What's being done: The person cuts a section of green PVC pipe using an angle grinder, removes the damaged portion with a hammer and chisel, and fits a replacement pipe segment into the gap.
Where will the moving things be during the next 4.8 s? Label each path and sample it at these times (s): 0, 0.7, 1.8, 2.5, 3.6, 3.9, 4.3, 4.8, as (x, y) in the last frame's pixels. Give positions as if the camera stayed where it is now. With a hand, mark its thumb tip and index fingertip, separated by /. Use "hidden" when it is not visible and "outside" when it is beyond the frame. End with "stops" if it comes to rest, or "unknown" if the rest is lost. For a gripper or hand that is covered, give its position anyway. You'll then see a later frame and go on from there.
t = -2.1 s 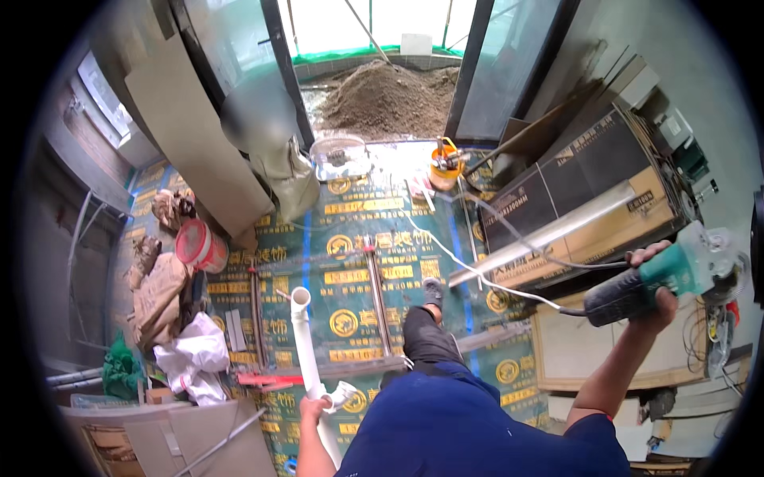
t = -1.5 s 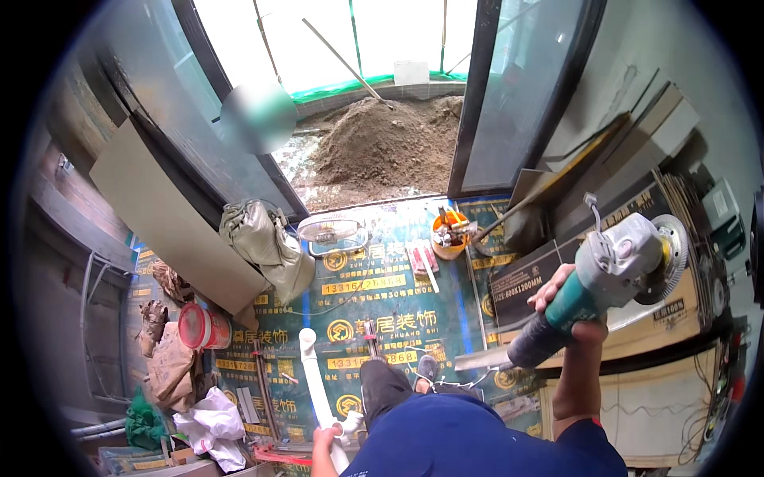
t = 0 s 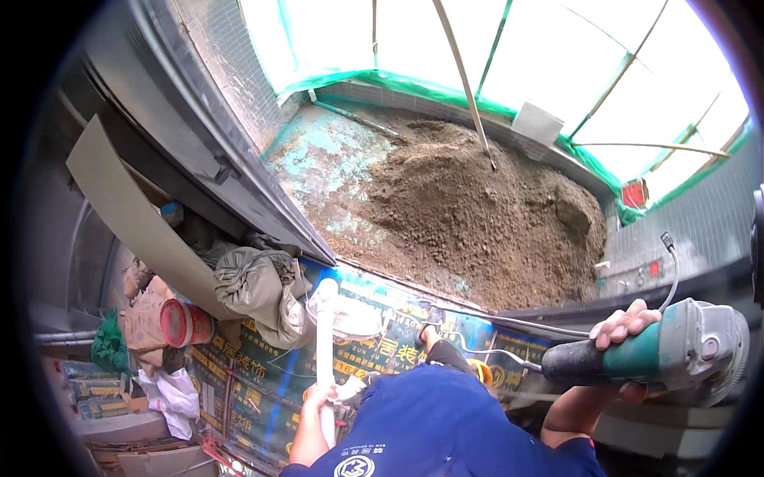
teal and grey angle grinder: (645, 352) (637, 186) (579, 160) (499, 200) (497, 212) (483, 205) (455, 220) (441, 236)
white PVC pipe with bent end: (325, 364) (355, 285) (345, 177) (348, 215) stops
white PVC straight coupling: (351, 389) (379, 279) (356, 179) (374, 234) stops
white PVC elbow fitting: (339, 396) (368, 326) (351, 240) hidden (439, 265) stops
left hand: (336, 394)/(335, 384) (365, 290)/(365, 284) (453, 256)/(451, 249) (460, 183)/(466, 180) (480, 245)/(478, 234) (370, 288)/(362, 287) (303, 281)/(297, 275) (305, 274)/(300, 266)
right hand: (623, 403)/(637, 322) (637, 206)/(621, 177) (588, 168)/(563, 160) (517, 206)/(481, 208) (514, 215)/(481, 220) (494, 203)/(468, 212) (461, 215)/(445, 232) (441, 229)/(433, 249)

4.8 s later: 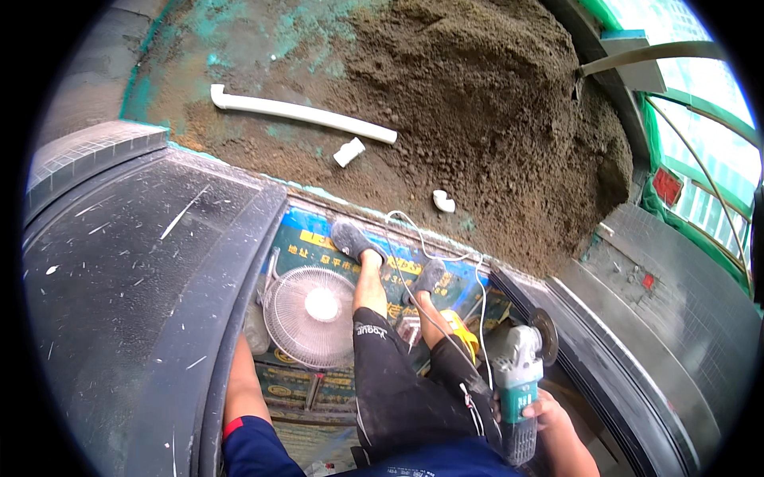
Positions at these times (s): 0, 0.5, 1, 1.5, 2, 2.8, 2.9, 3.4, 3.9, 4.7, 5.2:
teal and grey angle grinder: (519, 394) (502, 403) (422, 466) (421, 474) outside (433, 471) (437, 473) (431, 458) (559, 410) (595, 329) (452, 52)
white power strip: hidden (255, 360) (321, 435) (334, 455) (345, 450) (362, 454) (365, 452) (360, 443) hidden hidden hidden
left hand: (247, 269)/(235, 250) (259, 371)/(253, 369) (332, 457)/(317, 431) (346, 472)/(337, 451) (358, 466)/(344, 441) (377, 468)/(366, 458) (379, 468)/(370, 454) (372, 460)/(363, 440) (172, 389)/(149, 367) (302, 367)/(290, 353) (299, 310)/(296, 303)
right hand: (529, 415)/(498, 396) (516, 428)/(472, 399) outside/(394, 461) outside/(398, 463) outside/(405, 472) outside/(420, 462) outside/(422, 464) outside/(409, 444) (564, 434)/(532, 389) (577, 356)/(581, 334) (453, 84)/(462, 88)

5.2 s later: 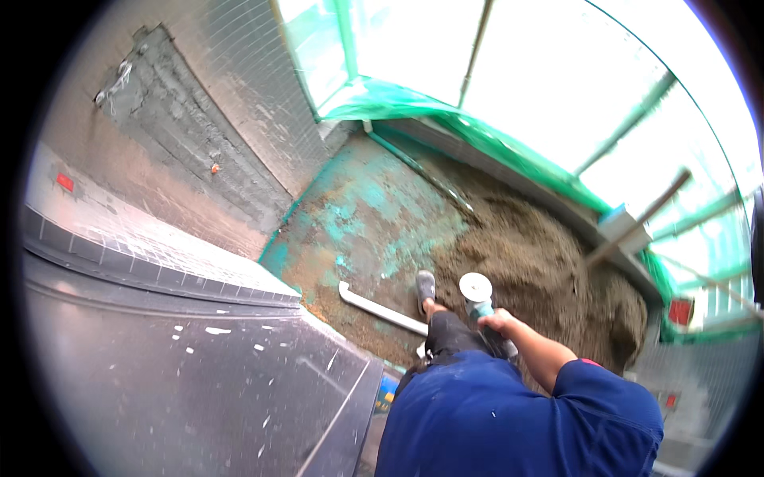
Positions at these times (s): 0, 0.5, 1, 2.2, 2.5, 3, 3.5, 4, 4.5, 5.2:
teal and grey angle grinder: (482, 310) (483, 212) (467, 170) (427, 172) (428, 187) stops
left hand: (390, 426)/(386, 424) (367, 318)/(365, 318) (347, 208)/(345, 208) (411, 182)/(408, 176) (413, 199)/(420, 186) (399, 209)/(410, 198) (416, 202)/(416, 200) stops
right hand: (481, 327)/(486, 325) (479, 221)/(488, 224) (474, 165)/(457, 171) (421, 167)/(421, 172) (427, 187)/(423, 187) stops

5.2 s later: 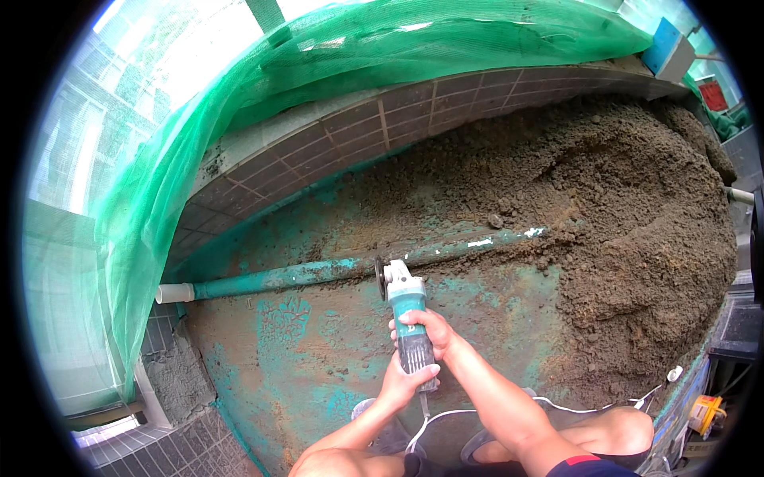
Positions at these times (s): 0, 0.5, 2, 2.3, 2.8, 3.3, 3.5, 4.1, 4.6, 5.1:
teal and grey angle grinder: (409, 318) (408, 315) (414, 313) (419, 315) (395, 327) (385, 327) (386, 327) (386, 324) (387, 323) (383, 318)
left hand: (436, 367)/(424, 349) (435, 365)/(426, 345) (444, 359)/(434, 346) (450, 368)/(437, 349) (422, 379)/(412, 357) (411, 381)/(402, 361) (410, 380)/(401, 361) (411, 376)/(403, 355) (410, 374)/(403, 354) (405, 369)/(402, 352)
right hand: (404, 318)/(394, 321) (404, 311)/(392, 318) (411, 298)/(400, 316) (417, 304)/(403, 320) (389, 321)/(382, 325) (378, 322)/(374, 321) (379, 322)/(375, 321) (379, 318)/(374, 322) (379, 317)/(374, 320) (376, 307)/(371, 316)

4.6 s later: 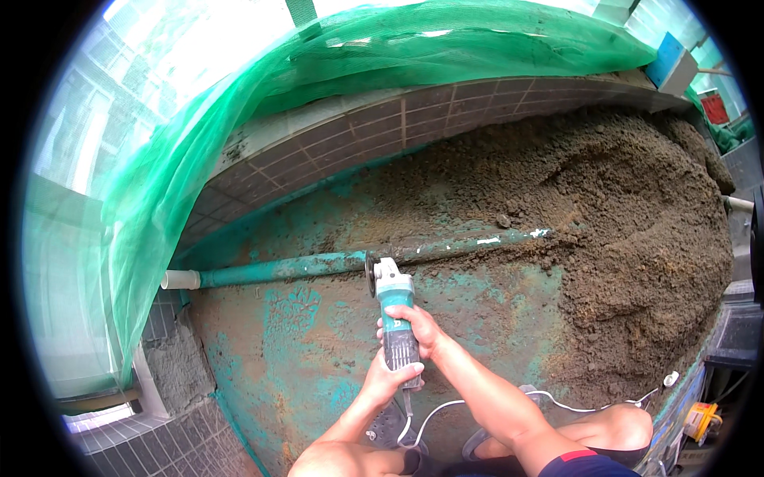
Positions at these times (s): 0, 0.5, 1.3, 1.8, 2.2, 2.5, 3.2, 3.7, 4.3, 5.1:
teal and grey angle grinder: (398, 315) (394, 309) (392, 319) (390, 317) (389, 311) (388, 308) (382, 285) (380, 289) (382, 303) (395, 325)
left hand: (420, 365)/(412, 346) (415, 359)/(411, 344) (414, 374)/(406, 355) (413, 370)/(405, 352) (411, 363)/(405, 347) (408, 357)/(404, 345) (396, 316)/(402, 319) (393, 321)/(399, 325) (392, 343)/(397, 344) (420, 389)/(419, 361)
right hand: (390, 308)/(384, 312) (388, 298)/(381, 308) (385, 315)/(380, 316) (384, 310)/(378, 315) (382, 304)/(377, 309) (381, 298)/(376, 303) (376, 261)/(368, 280) (374, 265)/(369, 282) (377, 286)/(368, 300) (390, 335)/(381, 325)

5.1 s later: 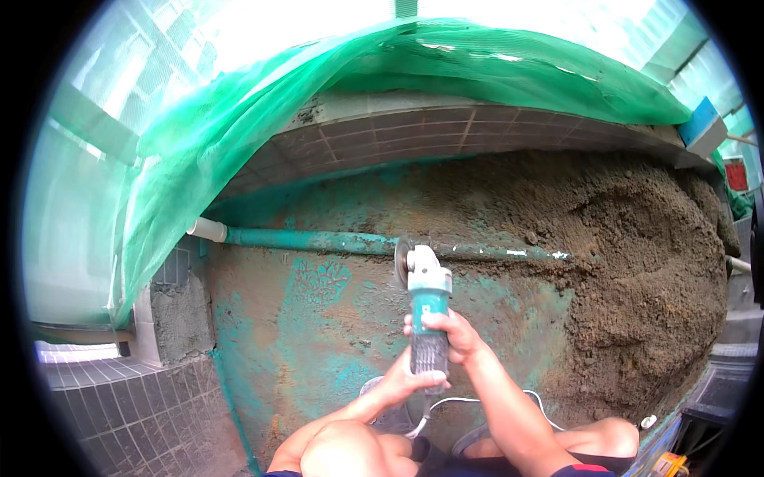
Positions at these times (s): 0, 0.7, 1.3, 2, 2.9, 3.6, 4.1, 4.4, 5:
teal and grey angle grinder: (429, 310) (430, 312) (427, 308) (427, 307) (438, 316) (522, 226) (466, 213) (461, 217) (460, 220)
left hand: (442, 374)/(440, 350) (460, 367)/(460, 345) (454, 361)/(454, 339) (451, 360)/(452, 337) (470, 368)/(469, 347) (463, 383)/(471, 371) (384, 415)/(372, 426) (408, 428)/(393, 441) (411, 424)/(395, 439)
right hand: (425, 318)/(413, 309) (426, 333)/(441, 313) (421, 325)/(435, 310) (420, 323)/(435, 308) (434, 333)/(448, 314) (533, 243)/(523, 212) (482, 227)/(470, 205) (477, 228)/(466, 210) (477, 231)/(462, 212)

